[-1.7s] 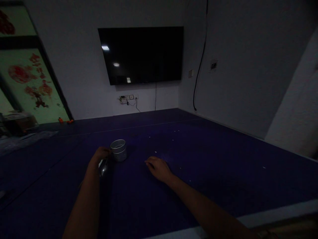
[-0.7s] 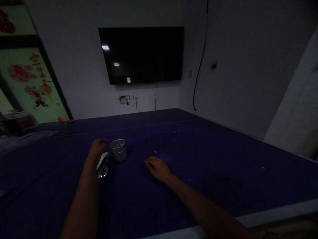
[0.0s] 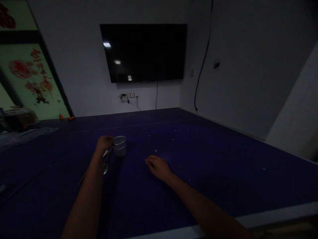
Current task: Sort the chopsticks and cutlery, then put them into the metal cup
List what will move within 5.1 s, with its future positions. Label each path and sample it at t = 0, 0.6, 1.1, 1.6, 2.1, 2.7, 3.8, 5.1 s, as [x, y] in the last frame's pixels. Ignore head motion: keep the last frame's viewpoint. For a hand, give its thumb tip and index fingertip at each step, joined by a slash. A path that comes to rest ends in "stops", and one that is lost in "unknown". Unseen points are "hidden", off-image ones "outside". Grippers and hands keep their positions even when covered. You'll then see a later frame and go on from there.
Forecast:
left hand: [112, 142]/[115, 139] [108, 131]/[106, 131] [148, 161]/[144, 166] [139, 156]/[139, 154] [129, 154]/[129, 153] [143, 159]/[138, 165] [96, 164]/[93, 165] unknown
right hand: [147, 163]/[143, 163] [154, 156]/[152, 157] [155, 153]/[160, 162] [153, 156]/[158, 163] stops

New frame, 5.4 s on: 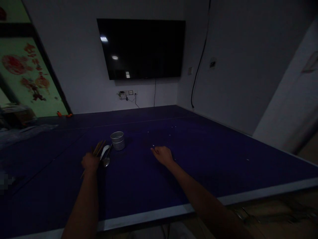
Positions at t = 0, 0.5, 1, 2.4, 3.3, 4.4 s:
bundle of wooden chopsticks: [94, 156] [94, 155] [94, 155] [90, 150] [142, 141] [142, 160]
left hand: [99, 158]/[93, 158] [100, 154]/[93, 157] [101, 154]/[93, 155] [99, 152]/[89, 150] [146, 150]/[141, 141] [147, 154]/[146, 157]
right hand: [151, 149]/[156, 155] [152, 150]/[156, 155] [151, 149]/[156, 155] [151, 150]/[156, 155] [146, 150]/[141, 145] [144, 156]/[143, 153]

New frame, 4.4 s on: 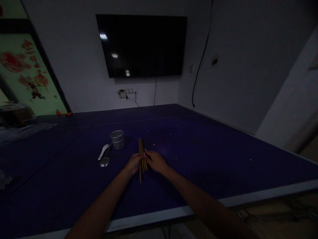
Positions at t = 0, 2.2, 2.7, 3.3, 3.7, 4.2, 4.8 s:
left hand: [147, 153]/[146, 157] [141, 156]/[141, 155] [142, 156]/[144, 156] [143, 156]/[147, 152] [142, 157]/[146, 155] [142, 155]/[146, 153] [142, 154]/[145, 153]
right hand: [144, 156]/[143, 153] [146, 161]/[141, 160] [145, 161]/[141, 160] [145, 160]/[141, 159] [144, 158]/[142, 155] stops

